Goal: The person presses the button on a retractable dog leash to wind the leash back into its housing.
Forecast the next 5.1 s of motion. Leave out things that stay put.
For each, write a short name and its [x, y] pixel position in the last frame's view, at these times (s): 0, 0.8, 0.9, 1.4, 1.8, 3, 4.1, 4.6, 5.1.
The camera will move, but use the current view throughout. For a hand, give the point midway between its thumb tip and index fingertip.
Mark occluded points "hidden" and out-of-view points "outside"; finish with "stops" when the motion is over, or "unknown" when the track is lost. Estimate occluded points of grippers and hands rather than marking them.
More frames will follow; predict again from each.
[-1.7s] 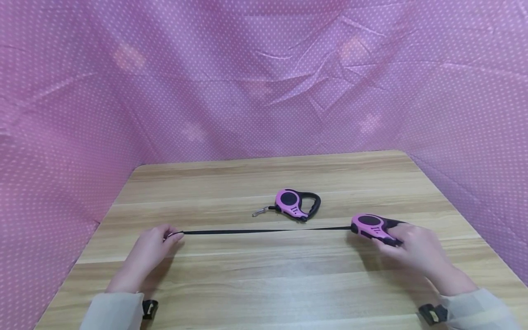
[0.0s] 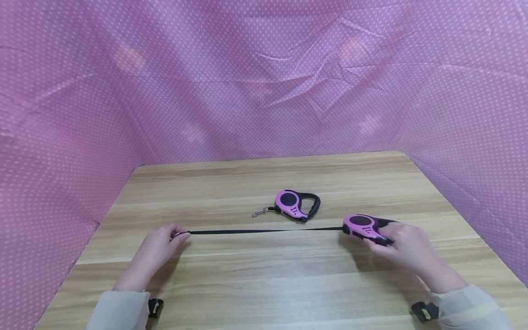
pink and black retractable dog leash: [367, 228] [364, 228] [363, 228] [361, 227] [359, 227] [353, 226] [350, 226] stops
left hand: [184, 235] [187, 234] [188, 234] [190, 234] [192, 234] [197, 234] [200, 234] [202, 234] [205, 233]
right hand: [370, 244] [366, 243] [366, 244] [363, 243] [362, 244] [357, 243] [353, 242] stops

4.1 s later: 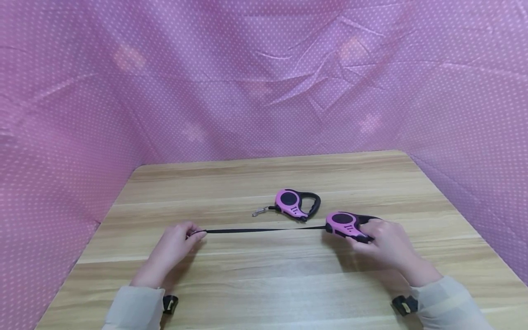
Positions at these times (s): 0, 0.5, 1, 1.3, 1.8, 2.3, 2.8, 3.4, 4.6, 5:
pink and black retractable dog leash: [350, 225] [348, 225] [346, 225] [346, 225] [343, 225] [340, 225] [338, 225] [335, 225] stops
left hand: [200, 233] [202, 233] [206, 232] [207, 232] [210, 232] [212, 233] [215, 234] [216, 234] [223, 233] [225, 234]
right hand: [354, 241] [353, 240] [350, 241] [350, 241] [347, 241] [344, 241] [342, 241] [340, 241] stops

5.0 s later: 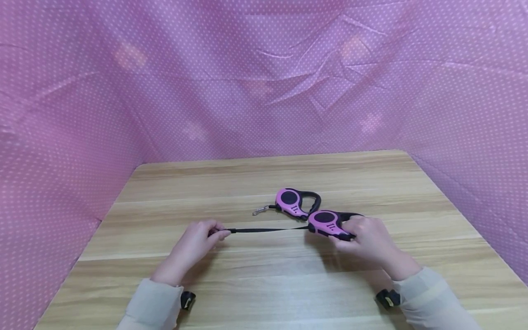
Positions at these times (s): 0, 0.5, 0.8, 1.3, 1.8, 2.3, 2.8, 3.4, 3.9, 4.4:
pink and black retractable dog leash: [331, 225] [328, 224] [327, 223] [325, 224] [323, 223] [320, 224] [318, 224] [315, 224] [312, 223] [310, 224]
left hand: [225, 232] [227, 232] [228, 233] [229, 233] [230, 232] [233, 233] [235, 233] [237, 233] [241, 232] [243, 232]
right hand: [337, 240] [334, 240] [333, 239] [331, 239] [330, 239] [327, 239] [324, 238] [320, 239] stops

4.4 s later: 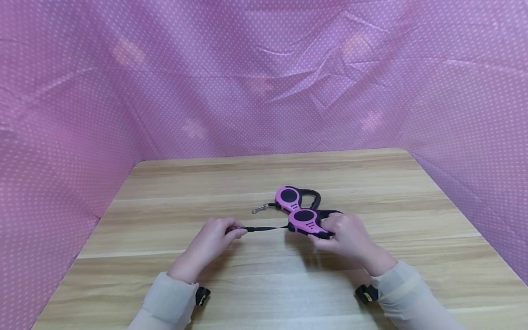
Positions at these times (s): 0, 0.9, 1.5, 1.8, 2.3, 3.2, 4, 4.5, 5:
pink and black retractable dog leash: [310, 223] [307, 224] [305, 225] [304, 225] [302, 227] [301, 231] [299, 238] stops
left hand: [242, 231] [248, 233] [251, 234] [253, 235] [257, 237] [258, 239] [256, 246] [256, 247] [255, 251]
right hand: [317, 238] [314, 239] [313, 240] [312, 240] [310, 242] [307, 247] [304, 257] [305, 261] [304, 263]

